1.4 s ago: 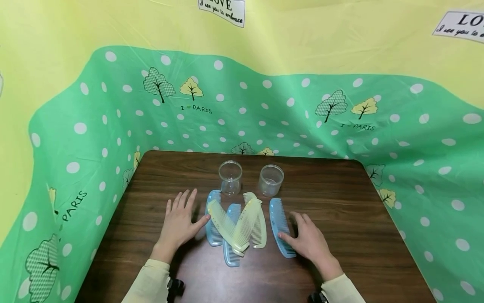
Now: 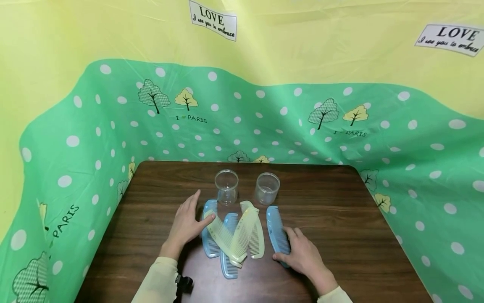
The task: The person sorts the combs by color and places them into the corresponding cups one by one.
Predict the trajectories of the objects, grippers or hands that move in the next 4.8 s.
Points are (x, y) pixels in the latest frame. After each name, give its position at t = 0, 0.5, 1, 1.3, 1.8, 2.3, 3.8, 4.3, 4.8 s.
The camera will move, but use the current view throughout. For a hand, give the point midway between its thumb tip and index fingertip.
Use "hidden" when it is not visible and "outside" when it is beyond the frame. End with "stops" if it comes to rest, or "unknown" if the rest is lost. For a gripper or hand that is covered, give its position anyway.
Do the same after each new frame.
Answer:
blue plastic comb: (278, 236) (277, 235) (277, 233) (277, 233) (275, 231) (277, 230) (283, 221) (288, 215) (282, 203)
left hand: (213, 203) (220, 198) (224, 191) (226, 189) (228, 187) (229, 184) stops
right hand: (286, 243) (287, 242) (287, 243) (288, 245) (288, 244) (291, 241) (306, 225) (312, 215) (312, 200)

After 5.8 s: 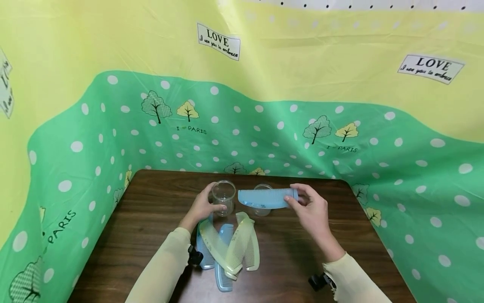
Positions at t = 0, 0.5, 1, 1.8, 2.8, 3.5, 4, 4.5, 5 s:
blue plastic comb: (268, 199) (256, 190) (249, 187) (240, 183) (231, 187) stops
right hand: (295, 192) (283, 183) (272, 179) (259, 171) (247, 168) (240, 171) (242, 174) (244, 179) (247, 184)

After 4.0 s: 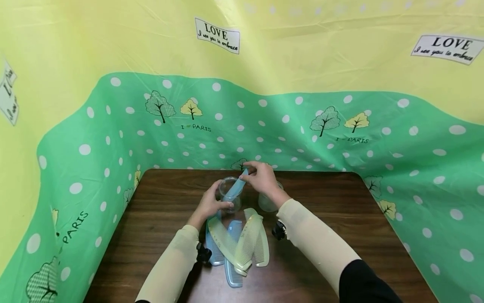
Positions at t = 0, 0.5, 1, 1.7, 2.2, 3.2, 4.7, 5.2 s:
right hand: (248, 171) (250, 176) (253, 180) (251, 195) (247, 200) (241, 216) (239, 231) (241, 232)

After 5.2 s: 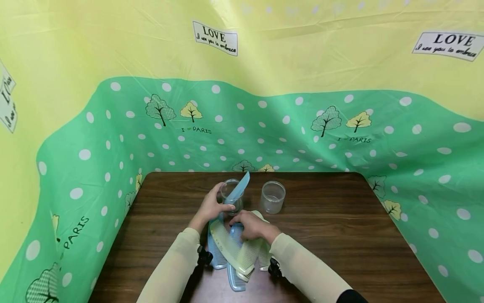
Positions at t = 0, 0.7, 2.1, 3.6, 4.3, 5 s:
blue plastic comb: (236, 256) (234, 256) (232, 254) (232, 250) (235, 245) (240, 239)
pale yellow plastic comb: (228, 247) (228, 247) (229, 249) (234, 245) (235, 243) (212, 257)
right hand: (243, 234) (242, 234) (243, 232) (248, 228) (252, 222) (257, 215)

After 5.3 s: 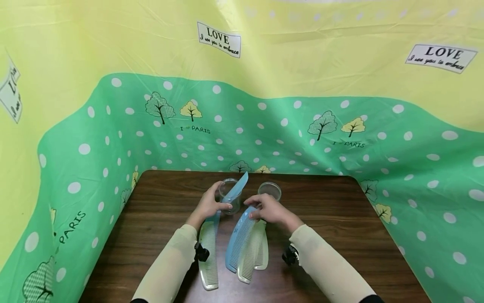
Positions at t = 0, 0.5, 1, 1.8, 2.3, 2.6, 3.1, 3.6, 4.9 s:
blue plastic comb: (239, 237) (240, 234) (242, 225) (245, 207) (245, 195) (246, 191) (248, 181) (245, 183) (235, 189)
right hand: (254, 212) (256, 210) (259, 204) (267, 191) (271, 182) (273, 178) (276, 171) (270, 173) (252, 173)

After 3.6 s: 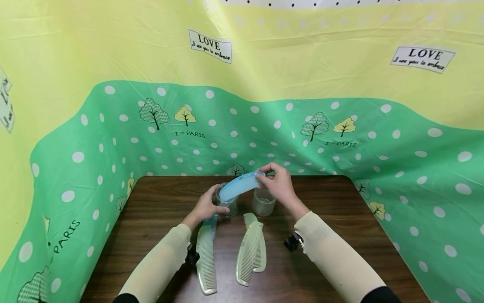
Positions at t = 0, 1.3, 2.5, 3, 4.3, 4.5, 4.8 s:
blue plastic comb: (240, 185) (231, 192) stops
right hand: (264, 174) (247, 175) (245, 182) (249, 187) (239, 215) (235, 220) (231, 226)

